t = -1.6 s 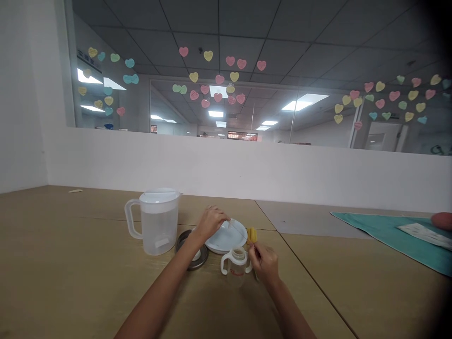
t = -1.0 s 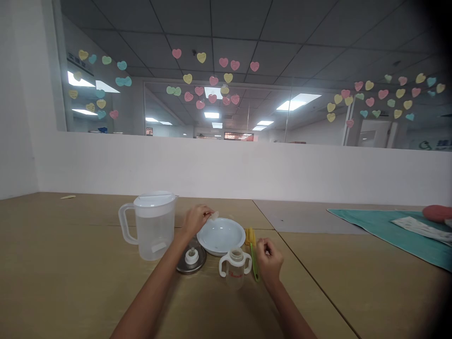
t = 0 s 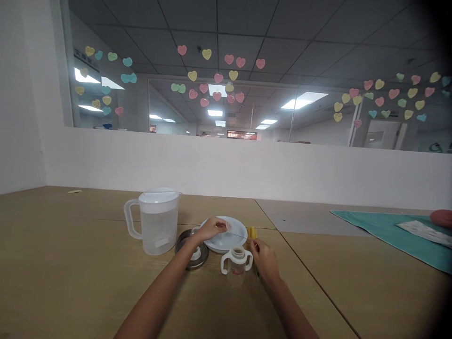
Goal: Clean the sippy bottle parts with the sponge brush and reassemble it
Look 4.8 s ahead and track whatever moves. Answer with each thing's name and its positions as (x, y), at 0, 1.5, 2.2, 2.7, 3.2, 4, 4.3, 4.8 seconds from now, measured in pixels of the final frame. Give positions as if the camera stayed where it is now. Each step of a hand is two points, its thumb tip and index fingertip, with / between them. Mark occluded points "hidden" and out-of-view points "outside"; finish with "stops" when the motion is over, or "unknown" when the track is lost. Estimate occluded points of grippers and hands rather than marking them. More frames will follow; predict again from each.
clear silicone nipple: (227, 227) (232, 237) (235, 247) (235, 247) hidden hidden (248, 234) (244, 235)
white screw collar ring: (196, 253) (196, 253) (196, 253) (215, 226) (256, 246) (260, 243) (254, 238) (245, 240)
left hand: (228, 231)/(232, 230) (232, 243)/(236, 241) (200, 248)/(201, 243) (212, 220)/(215, 221) (256, 237)/(252, 239) (259, 234)/(253, 237) (246, 230)/(247, 223) (237, 245)/(234, 246)
right hand: (252, 239)/(252, 249) (249, 242)/(249, 251) (248, 242)/(247, 247) (257, 240)/(251, 232) (249, 249)/(251, 234) (254, 247)/(254, 237) (247, 243)/(255, 231) (241, 246)/(247, 233)

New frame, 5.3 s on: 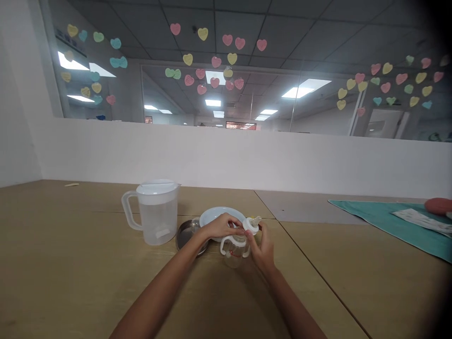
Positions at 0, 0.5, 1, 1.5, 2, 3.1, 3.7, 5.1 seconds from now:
clear silicone nipple: (255, 221) (256, 221) (254, 221) (250, 223) (245, 226) (235, 230) stops
white screw collar ring: (251, 226) (252, 226) (250, 226) (246, 230) (241, 232) (235, 236) stops
left hand: (245, 234)/(245, 233) (241, 237)/(243, 234) (241, 230)/(242, 230) (238, 239)/(239, 228) (237, 239)/(242, 223) (230, 253)/(235, 234) (230, 250)/(239, 233) (230, 252)/(236, 237)
right hand: (249, 232)/(253, 222) (250, 232)/(254, 222) (249, 232)/(252, 222) (245, 236)/(247, 227) (241, 238)/(244, 228) (233, 242)/(238, 228) (235, 248)/(234, 241) (241, 235)/(241, 225)

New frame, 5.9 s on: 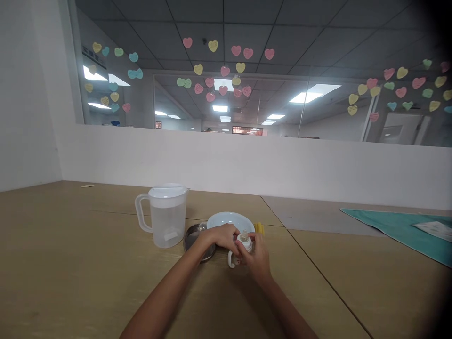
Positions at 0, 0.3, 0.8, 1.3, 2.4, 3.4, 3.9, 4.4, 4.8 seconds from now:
white screw collar ring: (244, 242) (243, 243) (243, 244) (241, 242) (243, 245) (242, 249) (237, 246) stops
clear sippy bottle with white handles: (241, 258) (240, 258) (241, 258) (238, 255) (238, 256) (236, 258) (230, 255) stops
clear dome cap: (202, 228) (202, 228) (202, 228) (202, 228) (244, 234) (242, 240) (237, 238) stops
left hand: (239, 258)/(237, 249) (238, 259)/(238, 249) (235, 259)/(238, 247) (202, 235)/(206, 218) (239, 244)/(244, 228) (240, 249)/(242, 229) (231, 260)/(232, 236) (236, 265)/(233, 236) (235, 263)/(234, 238)
right hand: (239, 240)/(247, 238) (242, 243)/(241, 236) (239, 244)/(243, 239) (235, 246)/(241, 236) (237, 243)/(245, 228) (237, 244)/(244, 238) (231, 244)/(240, 239) (234, 242)/(238, 241) (234, 247)/(238, 231)

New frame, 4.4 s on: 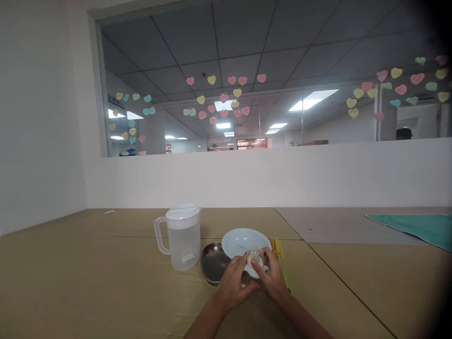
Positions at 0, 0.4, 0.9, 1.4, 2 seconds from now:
clear dome cap: (256, 257) (255, 255) (272, 246) (264, 250) hidden
right hand: (253, 261)/(256, 259) (253, 266)/(255, 248) (267, 252)/(272, 237) (266, 249)/(266, 235) (263, 250)/(255, 249)

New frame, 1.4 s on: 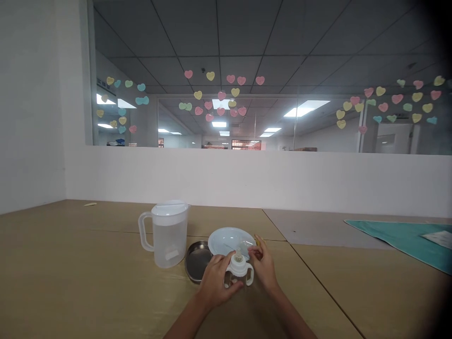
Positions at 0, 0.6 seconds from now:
right hand: (251, 249)/(252, 235) (248, 249)/(241, 249)

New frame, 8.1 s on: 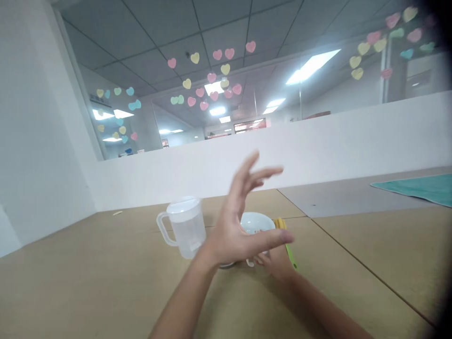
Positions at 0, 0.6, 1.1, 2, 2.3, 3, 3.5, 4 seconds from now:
clear silicone nipple: (259, 235) (258, 235) (259, 236) (259, 236) (259, 236) (260, 235) (258, 235) (273, 227)
white screw collar ring: (259, 242) (259, 241) (260, 242) (259, 242) (260, 241) (260, 241) (260, 242) (273, 229)
left hand: (308, 249)/(258, 157) (262, 251)/(255, 232) (268, 258)/(257, 231) (263, 253)/(251, 229) (266, 256)/(254, 229) (266, 256)/(252, 228) (263, 257)/(254, 230) (266, 257)/(255, 232)
right hand: (255, 245)/(256, 233) (255, 242)/(256, 237) (258, 242)/(258, 235) (257, 243)/(257, 236) (256, 246)/(255, 238) (280, 230)/(277, 217) (261, 248)/(257, 232) (270, 238)/(275, 233)

